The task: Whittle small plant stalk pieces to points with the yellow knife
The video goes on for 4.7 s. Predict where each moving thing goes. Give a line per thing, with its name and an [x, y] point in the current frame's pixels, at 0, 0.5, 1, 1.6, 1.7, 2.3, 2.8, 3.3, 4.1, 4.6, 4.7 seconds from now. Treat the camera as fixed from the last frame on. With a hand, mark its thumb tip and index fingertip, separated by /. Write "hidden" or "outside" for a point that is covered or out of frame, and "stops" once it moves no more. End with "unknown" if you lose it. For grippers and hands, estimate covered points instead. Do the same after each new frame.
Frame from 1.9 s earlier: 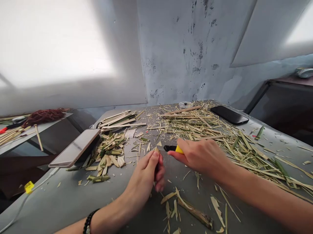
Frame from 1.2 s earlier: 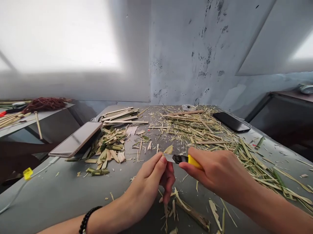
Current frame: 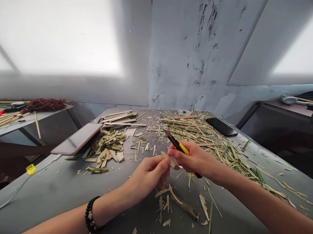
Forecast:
yellow and black utility knife: [182, 148] [185, 158] [188, 152] [179, 151] [179, 149] [186, 156] [180, 155] [193, 142] [182, 159] [175, 146] [176, 146]
small pale stalk piece with a pointed end: [169, 160] [171, 162] [168, 155] [161, 145] [160, 145] [165, 153] [163, 152] [167, 154] [165, 153] [159, 145] [159, 144]
left hand: [173, 159]/[172, 177] [172, 159]/[174, 165] [172, 158]/[170, 169] [165, 147]/[164, 160] [168, 151]/[166, 165] [170, 154]/[168, 167] [168, 154]/[166, 168] [172, 156]/[171, 169] [172, 156]/[170, 169] [165, 151]/[164, 163] [164, 150]/[163, 163]
right hand: [167, 159]/[171, 159] [177, 165]/[178, 165] [179, 156]/[183, 158] [169, 154]/[184, 155] [177, 143]/[191, 146] [186, 148]/[195, 163] [180, 144]/[185, 156] [195, 133]/[204, 150] [185, 151]/[190, 164] [179, 138]/[181, 146] [180, 138]/[182, 145]

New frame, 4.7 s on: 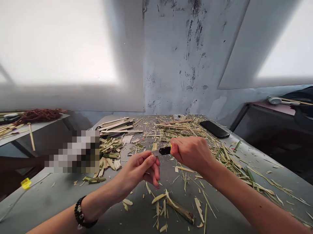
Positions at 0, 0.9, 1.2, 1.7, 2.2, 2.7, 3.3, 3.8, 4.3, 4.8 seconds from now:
yellow and black utility knife: [171, 150] [178, 162] [176, 157] [205, 123] [174, 162] [181, 129] [178, 160] [178, 146] [191, 156] [179, 168]
small pale stalk piece with a pointed end: [154, 150] [160, 158] [159, 156] [164, 164] [158, 159] [160, 163] [157, 158] [159, 163] [166, 169] [163, 165]
left hand: [158, 155]/[158, 168] [164, 161]/[159, 175] [163, 158]/[157, 172] [169, 172]/[164, 188] [162, 163]/[158, 179] [164, 167]/[157, 184] [159, 163]/[154, 179] [165, 171]/[158, 190] [168, 172]/[163, 190] [165, 170]/[160, 189]
right hand: [173, 142]/[176, 149] [178, 155]/[185, 167] [178, 151]/[182, 160] [209, 119]/[215, 137] [176, 154]/[182, 165] [189, 125]/[195, 141] [179, 151]/[187, 162] [187, 140]/[195, 154] [193, 148]/[203, 161] [180, 161]/[187, 171]

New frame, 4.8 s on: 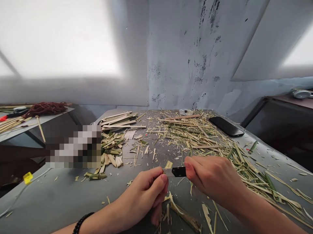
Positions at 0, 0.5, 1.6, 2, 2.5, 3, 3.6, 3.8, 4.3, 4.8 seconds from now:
yellow and black utility knife: [185, 172] [208, 151] [202, 145] [184, 159] [206, 143] [211, 152] [216, 149] [221, 144] [217, 147] [213, 143]
small pale stalk piece with a pointed end: [168, 168] [170, 173] [156, 164] [166, 175] [128, 138] [151, 132] [195, 143] [200, 138] [196, 141] [189, 135]
left hand: [170, 174]/[163, 194] [173, 179]/[166, 200] [159, 171]/[157, 189] [169, 181]/[161, 203] [133, 153]/[131, 157] [153, 137]/[148, 141] [192, 131]/[192, 134] [185, 130]/[186, 130] [201, 141]/[203, 151] [193, 136]/[195, 143]
right hand: [187, 164]/[194, 176] [213, 144]/[222, 162] [187, 143]/[191, 154] [165, 163]/[173, 170] [191, 144]/[191, 151] [195, 150]/[193, 152] [197, 147]/[199, 156] [203, 142]/[204, 150] [198, 146]/[201, 157] [202, 145]/[204, 143]

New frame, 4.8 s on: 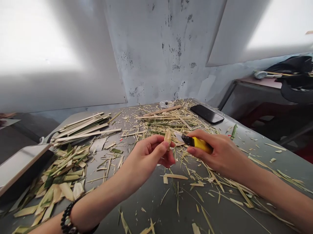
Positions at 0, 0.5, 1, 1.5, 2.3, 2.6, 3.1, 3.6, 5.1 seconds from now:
yellow and black utility knife: [197, 142] [200, 145] [225, 117] [204, 137] [195, 151] [196, 152] [199, 149] [202, 133] [228, 115]
small pale stalk piece with a pointed end: [167, 139] [174, 141] [192, 166] [188, 163] [167, 148] [168, 148] [170, 149] [178, 156] [192, 162]
left hand: [172, 141]/[176, 149] [176, 143]/[181, 158] [198, 167]/[199, 189] [202, 174]/[199, 193] [167, 151]/[168, 156] [165, 152]/[167, 154] [170, 153]/[170, 158] [175, 162]/[176, 167] [196, 166]/[190, 181]
right hand: [185, 148]/[188, 142] [192, 152]/[211, 153] [210, 120]/[231, 131] [210, 127]/[220, 146] [190, 157]/[198, 156] [190, 160]/[199, 160] [193, 155]/[203, 159] [195, 134]/[206, 143] [216, 117]/[225, 128]

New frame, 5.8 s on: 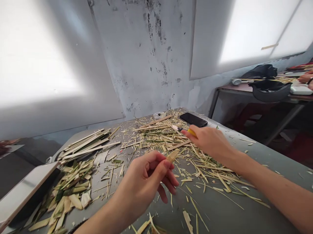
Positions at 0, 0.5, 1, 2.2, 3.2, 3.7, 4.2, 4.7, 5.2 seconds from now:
yellow and black utility knife: [189, 131] [179, 144] [172, 148] [162, 174] [193, 122] [163, 180] [171, 138] [162, 148] [157, 180]
small pale stalk piece with a pointed end: [172, 157] [157, 149] [148, 153] [136, 175] [131, 186] [134, 186] [134, 197] [146, 214] [132, 189]
left hand: [172, 156]/[171, 168] [165, 152]/[164, 162] [155, 151]/[154, 159] [136, 176]/[138, 194] [134, 192]/[138, 213] [135, 191]/[138, 209] [135, 204]/[142, 228] [143, 212]/outside [138, 191]/[137, 213]
right hand: [181, 133]/[193, 140] [174, 144]/[186, 146] [166, 158]/[179, 155] [154, 187]/[168, 179] [184, 133]/[201, 132] [160, 176]/[177, 184] [170, 135]/[186, 149] [163, 149]/[176, 154] [154, 172]/[167, 181]

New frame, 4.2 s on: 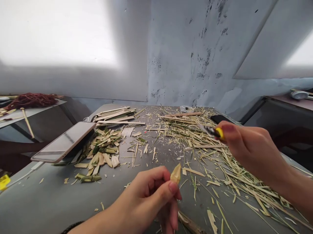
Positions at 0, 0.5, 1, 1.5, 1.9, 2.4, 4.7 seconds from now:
yellow and black utility knife: [218, 133] [199, 140] [192, 168] [208, 127] [196, 167] [186, 142] [210, 149]
small pale stalk piece with a pointed end: [176, 175] [187, 194] [168, 167] [182, 192] [167, 166] [165, 164] hidden
left hand: [185, 182]/[179, 203] [192, 192]/[178, 213] [177, 171]/[170, 189] [182, 188]/[175, 208] [175, 173]/[168, 188] [182, 189]/[172, 204] unknown
right hand: [220, 128]/[234, 149] [204, 141]/[213, 151] [192, 160]/[200, 172] [209, 129]/[219, 145] [199, 162]/[208, 174] [200, 131]/[205, 146] [204, 153]/[214, 161]

